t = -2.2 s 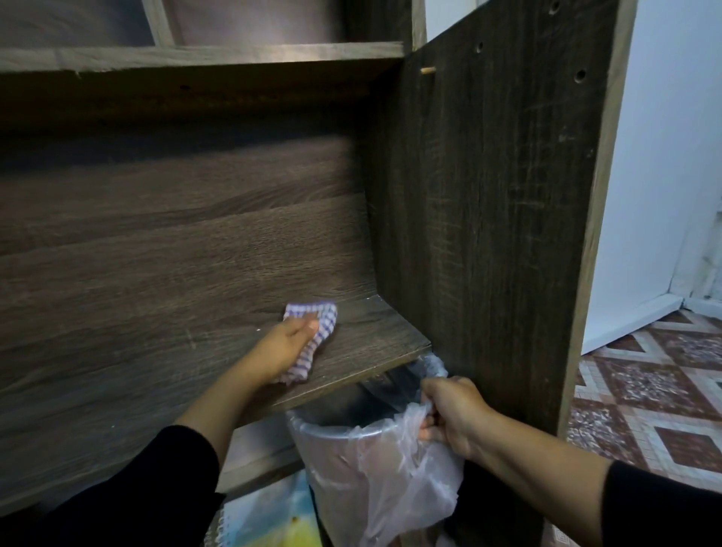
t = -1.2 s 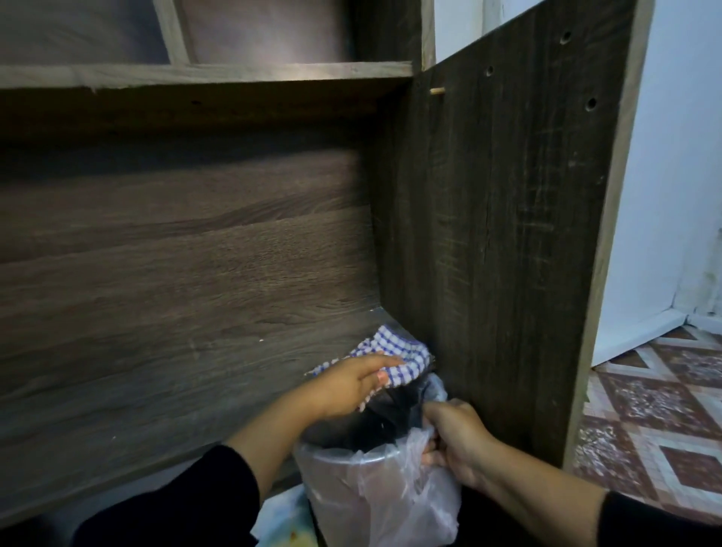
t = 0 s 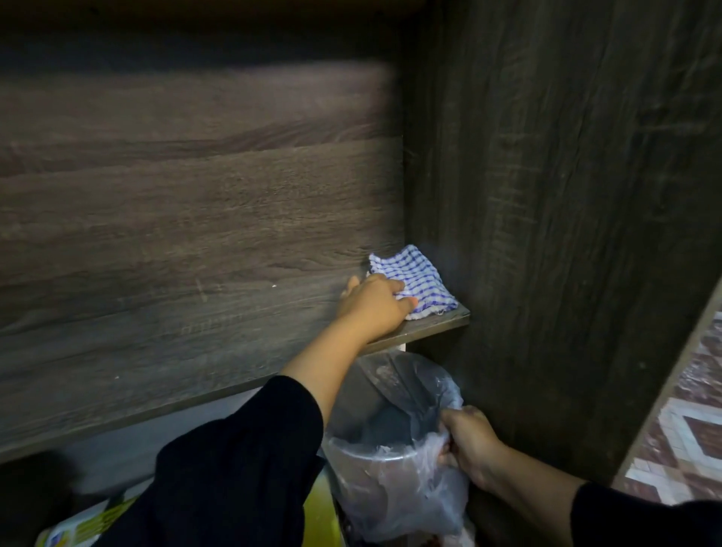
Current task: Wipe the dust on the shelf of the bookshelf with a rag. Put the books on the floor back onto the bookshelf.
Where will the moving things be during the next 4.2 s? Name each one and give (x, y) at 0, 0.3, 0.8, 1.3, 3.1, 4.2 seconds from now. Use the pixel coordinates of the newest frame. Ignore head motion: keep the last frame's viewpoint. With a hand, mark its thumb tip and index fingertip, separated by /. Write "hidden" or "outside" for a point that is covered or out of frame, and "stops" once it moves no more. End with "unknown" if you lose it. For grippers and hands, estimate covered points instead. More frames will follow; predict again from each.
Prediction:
waste bin with plastic liner: (395, 445) (393, 447) (388, 460) (375, 413) stops
pink book: (90, 524) (90, 524) (90, 524) (90, 524) outside outside
left hand: (415, 295)/(402, 281) (402, 292)/(405, 274) (353, 310)/(344, 288) (92, 438)/(114, 442) outside outside
right hand: (443, 425)/(442, 420) (445, 428)/(441, 423) (431, 444)/(427, 451) (236, 461)/(258, 467) outside/(200, 526) outside

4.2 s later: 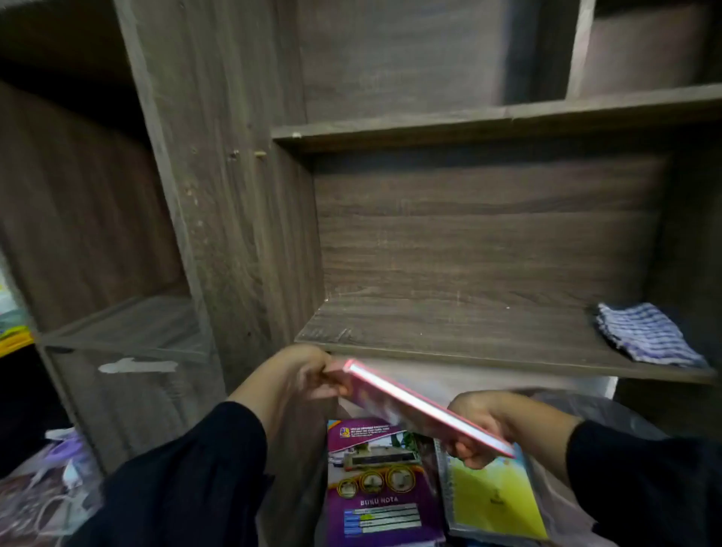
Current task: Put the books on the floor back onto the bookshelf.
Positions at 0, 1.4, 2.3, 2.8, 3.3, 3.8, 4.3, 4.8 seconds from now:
pink book: (423, 408) (315, 260) (307, 255) stops
stack of purple notebooks: (378, 483) (378, 483) (378, 483) (381, 475) (383, 469) (376, 445) (370, 436) (370, 403)
left hand: (338, 375)/(344, 377) (298, 266)/(286, 259) (353, 413)/(339, 415) unknown
right hand: (449, 428)/(447, 440) (440, 350)/(439, 354) (426, 435)/(426, 444) (426, 445)/(429, 450) (426, 443)/(426, 444) (401, 462)/(414, 461) (411, 450)/(410, 420) (423, 400)/(416, 391)

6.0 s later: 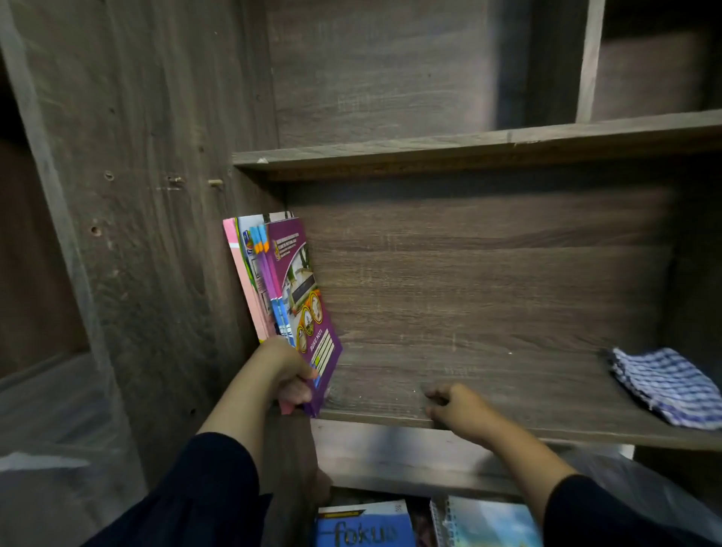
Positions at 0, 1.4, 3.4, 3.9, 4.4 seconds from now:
blue Fokus Biologi book: (363, 528) (363, 528) outside outside outside
left hand: (313, 379)/(300, 385) (320, 436)/(302, 430) outside outside outside
right hand: (424, 410)/(424, 399) (429, 417)/(413, 413) outside outside outside

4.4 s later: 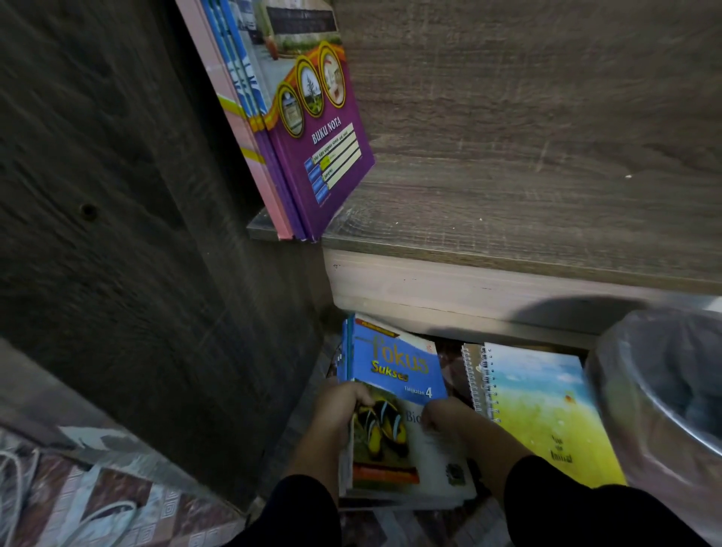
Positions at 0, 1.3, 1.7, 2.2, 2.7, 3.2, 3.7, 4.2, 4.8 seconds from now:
blue Fokus Biologi book: (400, 408) (421, 402) (604, 270) (585, 210) (590, 206) (575, 128) outside outside outside
left hand: (372, 403)/(367, 394) (347, 415)/(350, 389) (419, 285)/(431, 261) (472, 185)/(470, 195) (468, 189)/(460, 181) (473, 115)/(460, 117) (352, 108)/(325, 107) (393, 176)/(367, 191) (446, 191)/(443, 193)
right hand: (425, 423)/(428, 419) (483, 428)/(471, 369) (638, 312)/(627, 259) (644, 189)/(627, 219) (657, 146)/(614, 207) (679, 144)/(626, 205) (673, 151)/(612, 215) (673, 159)/(625, 216) (672, 157)/(615, 210)

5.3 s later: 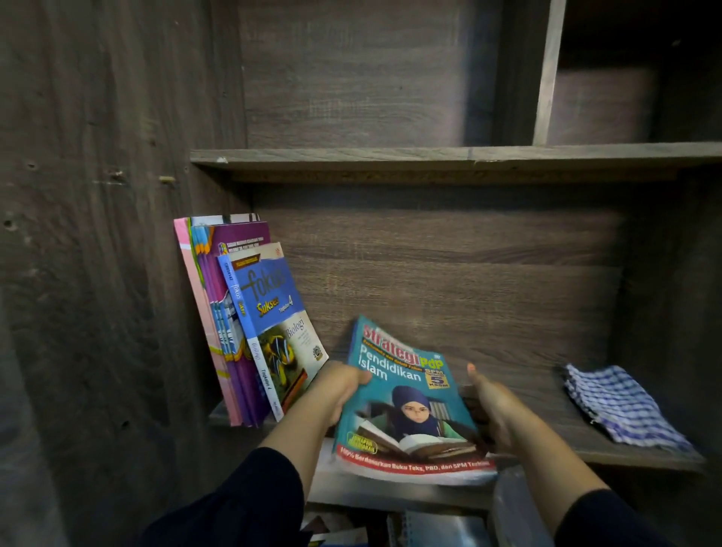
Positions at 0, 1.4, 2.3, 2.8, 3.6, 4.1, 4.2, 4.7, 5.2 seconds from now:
teal Pendidikan Islam book bundle: (408, 406) (294, 337) (282, 320) (285, 318) (278, 316) (286, 326) stops
blue Fokus Fizik book: (338, 539) (338, 539) (338, 539) (338, 539) (338, 539) (338, 539) (338, 539) outside outside
left hand: (370, 378)/(369, 380) (292, 355)/(272, 358) (325, 373)/(331, 356) (322, 398)/(321, 371) (309, 394)/(304, 366) (329, 428)/(323, 417) (327, 467)/(315, 459) (288, 545)/(290, 528) outside
right hand: (468, 365)/(447, 394) (460, 369)/(445, 396) (461, 370)/(447, 396) (418, 410)/(416, 396) (420, 408)/(415, 396) (375, 442)/(369, 453) (359, 481)/(354, 489) outside outside

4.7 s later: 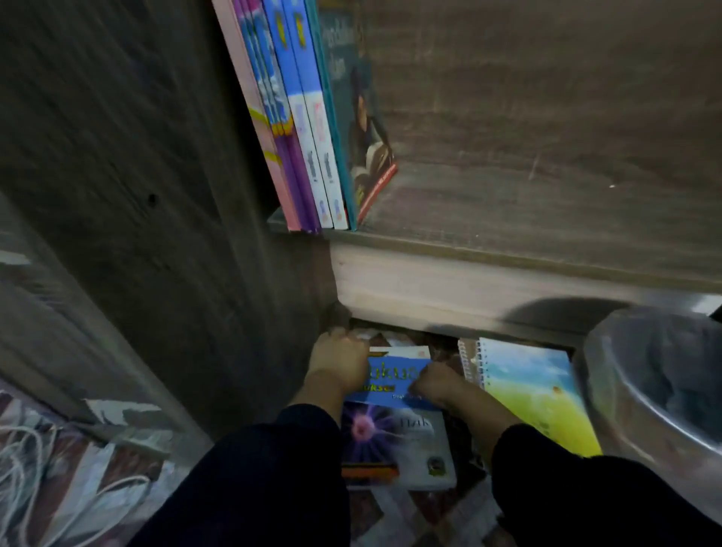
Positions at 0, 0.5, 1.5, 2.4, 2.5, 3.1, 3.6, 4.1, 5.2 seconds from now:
blue Fokus Fizik book: (393, 420) (392, 415) (391, 366) (437, 349) (463, 333) (532, 224) (522, 188) (390, 73) (364, 76)
blue Fokus Kimia book: hidden hidden (395, 298) (632, 233) hidden hidden hidden hidden hidden
left hand: (361, 353)/(361, 340) (353, 398)/(346, 394) (338, 381)/(350, 344) (358, 360)/(375, 336) (377, 332)/(389, 306) (463, 181)/(438, 195) (454, 175)/(474, 143) (377, 121)/(356, 102) (385, 221)/(372, 213)
right hand: (412, 382)/(412, 384) (418, 411)/(415, 408) (428, 372)/(426, 347) (521, 360)/(509, 329) (549, 344)/(537, 304) (630, 172)/(604, 199) (642, 149)/(618, 181) (635, 159)/(604, 198) (629, 164)/(599, 202)

